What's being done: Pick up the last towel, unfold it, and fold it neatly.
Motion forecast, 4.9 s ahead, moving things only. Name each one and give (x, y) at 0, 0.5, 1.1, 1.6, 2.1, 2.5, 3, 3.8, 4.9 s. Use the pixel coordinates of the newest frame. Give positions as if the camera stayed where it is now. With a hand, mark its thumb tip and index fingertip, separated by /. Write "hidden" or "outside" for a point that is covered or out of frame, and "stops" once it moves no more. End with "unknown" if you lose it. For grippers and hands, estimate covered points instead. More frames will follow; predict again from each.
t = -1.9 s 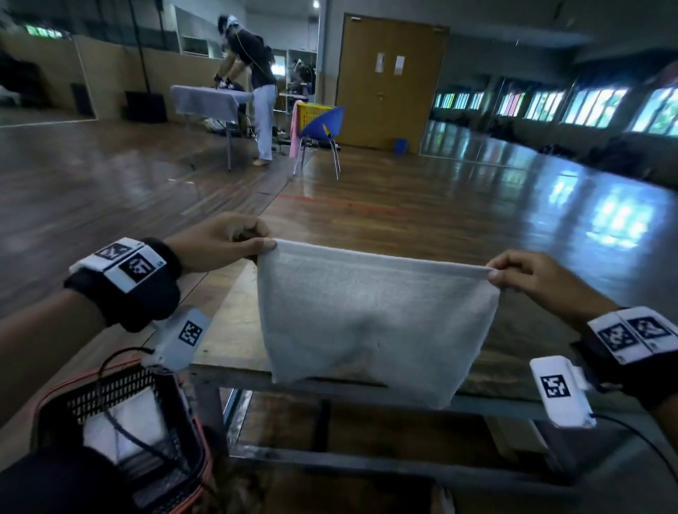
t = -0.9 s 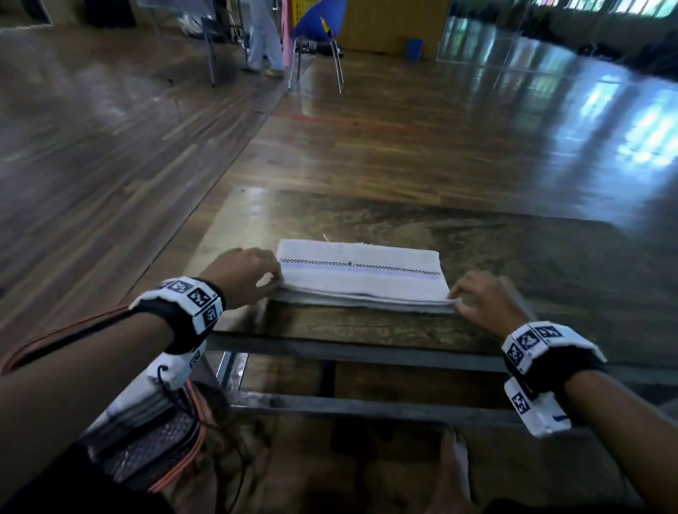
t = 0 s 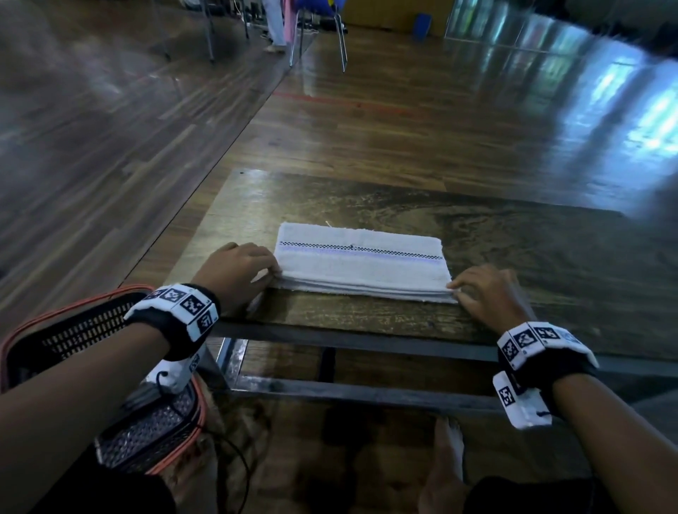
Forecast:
white towel with checkered stripe: (361, 261) (361, 271) (348, 319) (360, 349) (357, 294) (355, 293) (355, 293) (339, 260) (386, 287)
left hand: (272, 278)/(277, 276) (271, 332)/(276, 293) (243, 332)/(244, 321) (233, 272)/(245, 271) (268, 223)/(268, 216) (344, 288)/(349, 266) (318, 274)/(305, 245) (323, 280)/(312, 272) (415, 340)/(410, 327)
right hand: (454, 296)/(449, 287) (436, 341)/(443, 299) (459, 350)/(452, 336) (500, 316)/(489, 308) (462, 258)/(459, 249) (372, 282)/(368, 266) (392, 281)/(410, 261) (406, 294)/(404, 284) (479, 281)/(475, 276)

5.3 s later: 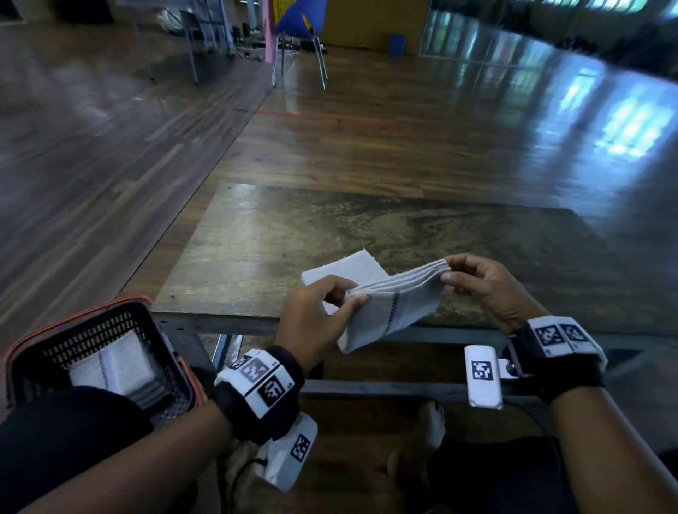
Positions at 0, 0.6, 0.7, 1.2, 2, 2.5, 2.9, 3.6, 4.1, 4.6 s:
white towel with checkered stripe: (379, 300) (356, 290) (354, 291) (351, 299) (336, 307) (337, 307) (337, 307) (338, 303) (337, 305) (321, 450)
left hand: (364, 298)/(359, 290) (320, 267)/(309, 270) (319, 267)/(307, 269) (305, 268)/(302, 270) (307, 265)/(305, 266) (312, 264)/(311, 265) (317, 261)/(321, 257) (298, 274)/(288, 280) (310, 295)/(296, 307) (280, 453)/(286, 433)
right hand: (441, 277)/(438, 264) (366, 248)/(367, 248) (364, 248)/(366, 250) (363, 259)/(364, 252) (370, 270)/(370, 272) (368, 269)/(371, 269) (369, 269)/(365, 269) (400, 276)/(404, 279) (364, 300)/(383, 310) (362, 458)/(360, 437)

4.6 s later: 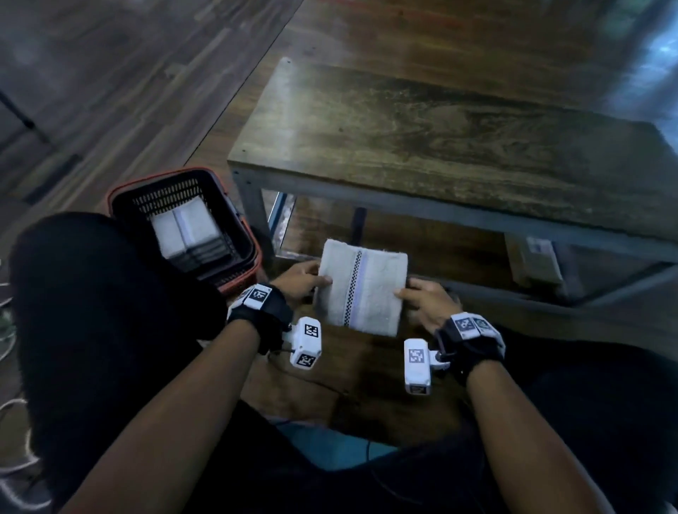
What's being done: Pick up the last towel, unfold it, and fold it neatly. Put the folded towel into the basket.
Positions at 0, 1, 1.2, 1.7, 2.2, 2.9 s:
white towel with checkered stripe: (360, 287) (142, 228) (178, 261) (181, 227) stops
left hand: (329, 282)/(333, 273) (95, 220)/(86, 195) (138, 255)/(137, 251) (157, 232)/(152, 230) (156, 232)/(153, 228) (177, 226)/(165, 214)
right hand: (395, 294)/(393, 285) (191, 220)/(190, 211) (207, 239)/(210, 229) (191, 212)/(199, 208) (197, 205)/(207, 195) (192, 220)/(194, 201)

